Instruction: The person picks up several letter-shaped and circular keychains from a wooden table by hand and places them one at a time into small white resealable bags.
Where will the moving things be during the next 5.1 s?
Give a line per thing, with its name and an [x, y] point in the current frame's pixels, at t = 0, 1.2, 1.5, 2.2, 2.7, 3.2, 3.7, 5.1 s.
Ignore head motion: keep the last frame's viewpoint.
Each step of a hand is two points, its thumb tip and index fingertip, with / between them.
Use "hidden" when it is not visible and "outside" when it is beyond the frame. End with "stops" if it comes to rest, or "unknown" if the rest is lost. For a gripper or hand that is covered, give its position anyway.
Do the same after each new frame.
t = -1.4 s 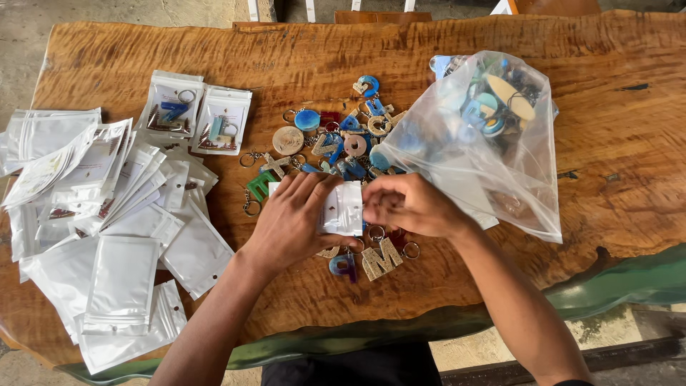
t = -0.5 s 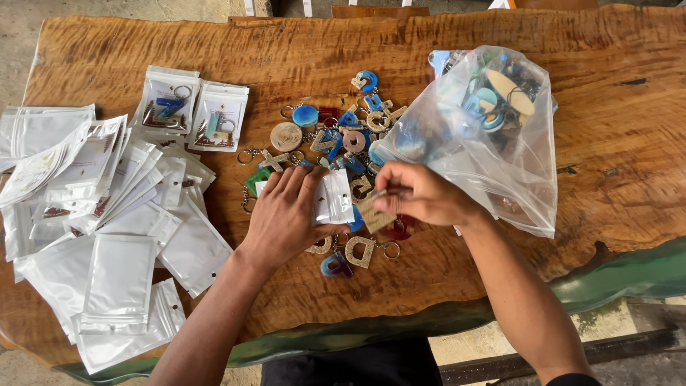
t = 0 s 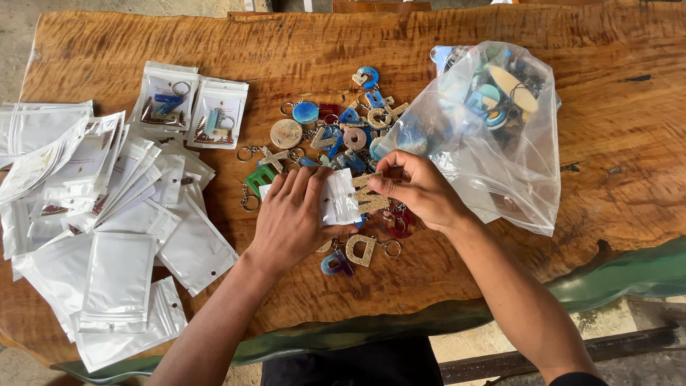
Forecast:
gold letter M keychain: [370, 193] [359, 195] [361, 193] [359, 195] [356, 198] [357, 196] [352, 198] [355, 202]
small white resealable bag: [317, 199] [321, 205] [322, 203] [324, 203] [323, 207] [329, 207] [329, 204] [341, 203]
left hand: [357, 232]/[330, 172] [367, 236]/[335, 173] [365, 235]/[336, 173] [370, 237]/[336, 185] [373, 238]/[340, 183] [371, 234]/[343, 186] [368, 226]/[343, 189] [338, 195]/[337, 189]
right hand: [372, 180]/[377, 178] [365, 184]/[365, 182] [367, 183]/[368, 181] [365, 188]/[362, 188] [363, 191]/[361, 192] [366, 186]/[362, 189] [365, 186]/[364, 188] [364, 200]/[365, 195]

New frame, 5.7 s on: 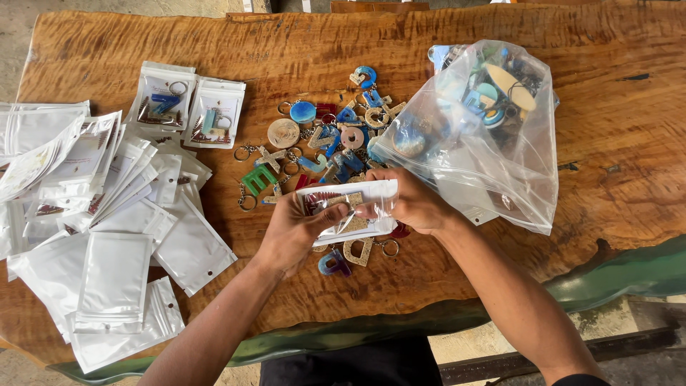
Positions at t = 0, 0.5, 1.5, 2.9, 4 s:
gold letter M keychain: [346, 212] [342, 207] [340, 215] [329, 208] [316, 172]
small white resealable bag: [346, 211] [343, 206] [345, 212] [348, 203] [322, 156]
left hand: [345, 200]/[346, 201] [347, 196]/[348, 201] [347, 205]/[349, 189] [340, 199]/[342, 182] [305, 162]/[298, 152]
right hand: [358, 209]/[365, 204] [361, 203]/[360, 201] [363, 220]/[350, 203] [374, 191]/[370, 198] [340, 169]/[336, 174]

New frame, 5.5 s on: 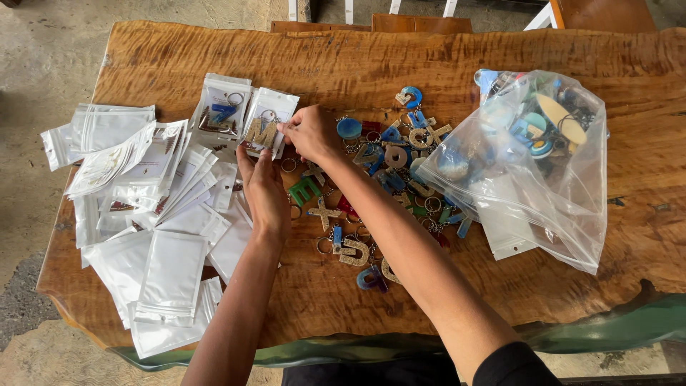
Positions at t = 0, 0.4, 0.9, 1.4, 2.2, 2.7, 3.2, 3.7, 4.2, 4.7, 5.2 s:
small white resealable bag: [229, 242] [229, 242] [229, 242] [260, 230] [367, 226] [368, 220] [380, 216] [362, 211] [365, 207] [368, 213] [371, 221]
left hand: [267, 153]/[240, 147] [287, 160]/[241, 147] [396, 290]/[419, 273] [378, 267]/[396, 252] [342, 186]/[351, 174] [355, 206]/[366, 190] [370, 202]/[370, 185] [405, 231]/[386, 227] [386, 223]/[380, 230] [391, 230]/[385, 228] [342, 186]/[355, 185]
right hand: [283, 126]/[285, 137] [313, 134]/[318, 128] [248, 251]/[266, 225] [267, 219]/[274, 215] [394, 233]/[391, 240] [410, 239]/[412, 186] [404, 214]/[400, 222] [398, 224]/[399, 228] [387, 244]/[385, 222] [396, 234]/[383, 223] [402, 217]/[392, 208]

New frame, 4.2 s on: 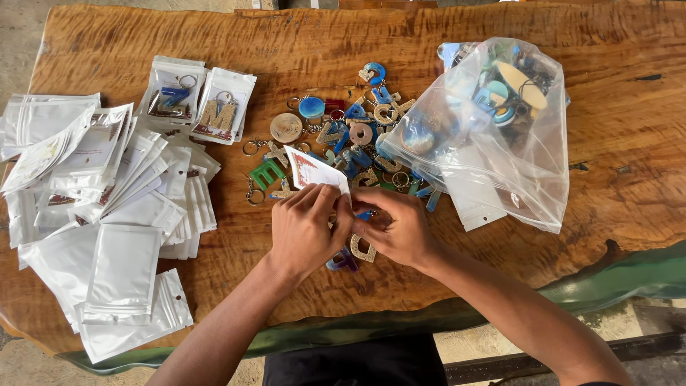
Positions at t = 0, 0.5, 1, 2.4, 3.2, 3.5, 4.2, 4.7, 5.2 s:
gold letter M keychain: [218, 115] [218, 115] [218, 115] [279, 154] [355, 245] [353, 249] [346, 244] [340, 231] [236, 118]
small white resealable bag: [223, 105] [223, 105] [223, 105] [277, 133] [353, 230] [351, 234] [344, 227] [341, 215] [237, 103]
small white resealable bag: [319, 180] [320, 185] [324, 194] [309, 189] stops
left hand: [345, 198]/[340, 206] [351, 205]/[345, 204] [299, 164]/[313, 162] [273, 119]/[268, 113] [347, 200]/[341, 214] [341, 201]/[338, 212] [326, 197]/[327, 207] [327, 181]/[328, 191] [221, 72]/[218, 89]
right hand: [349, 220]/[344, 197] [357, 209]/[344, 200] [364, 192]/[354, 185] [367, 188]/[363, 170] [359, 205]/[359, 213] [356, 205]/[363, 220] [359, 198]/[368, 216] [370, 190]/[369, 198] [371, 185]/[360, 188]

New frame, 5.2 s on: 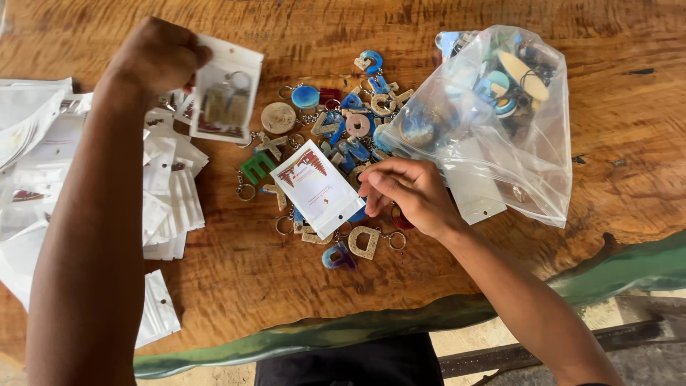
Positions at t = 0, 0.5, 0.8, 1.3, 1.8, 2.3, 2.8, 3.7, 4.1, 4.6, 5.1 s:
gold letter M keychain: [225, 107] [234, 104] [222, 100] [204, 94] [196, 92] stops
small white resealable bag: [226, 90] [228, 92] [225, 86] [206, 82] [199, 87] stops
small white resealable bag: [317, 190] [317, 190] [317, 190] [317, 190] [328, 199] [323, 193] [317, 172] [317, 180] [319, 181] [317, 180] [316, 197]
left hand: [208, 57]/[205, 75] [228, 69]/[191, 39] [259, 108]/[218, 78] [220, 100]/[193, 73] [328, 178]/[310, 163] [368, 212]/[341, 211] [337, 208]/[335, 207] [344, 207]/[337, 215] [340, 201]/[341, 211] [342, 209]/[334, 216] [348, 216]/[343, 225]
right hand: [372, 179]/[360, 182] [362, 188]/[353, 187] [360, 191]/[351, 191] [353, 195]/[353, 175] [357, 190]/[355, 174] [357, 187]/[355, 177] [348, 204]/[344, 186] [350, 202]/[343, 199] [351, 199]/[345, 198] [350, 207]/[349, 207] [352, 207]/[350, 198]

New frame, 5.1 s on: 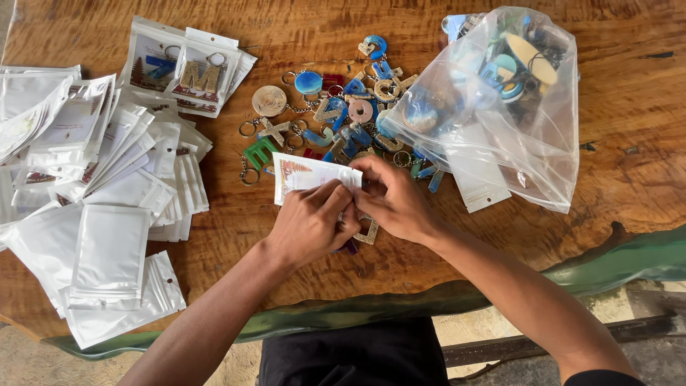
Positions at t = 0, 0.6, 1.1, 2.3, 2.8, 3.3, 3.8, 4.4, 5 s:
small white resealable bag: [317, 182] [326, 188] [329, 196] [302, 177] [304, 180] [308, 182] [308, 183] [314, 196] [317, 199]
gold and blue letter D keychain: [367, 229] [367, 229] [367, 229] [370, 246] [368, 245] [378, 173] [367, 169] [355, 191] [346, 196]
left hand: [349, 201]/[344, 210] [369, 231]/[351, 155] [362, 230]/[355, 162] [322, 211]/[315, 147] [326, 214]/[318, 148] [335, 213]/[322, 151] [337, 213]/[321, 151] [352, 224]/[337, 161] [355, 227]/[342, 165]
right hand: [354, 193]/[352, 184] [358, 187]/[351, 188] [355, 201]/[349, 196] [369, 241]/[361, 221] [372, 263]/[350, 235] [397, 166]/[361, 164] [381, 156]/[361, 166] [363, 183]/[360, 178] [364, 189]/[360, 174]

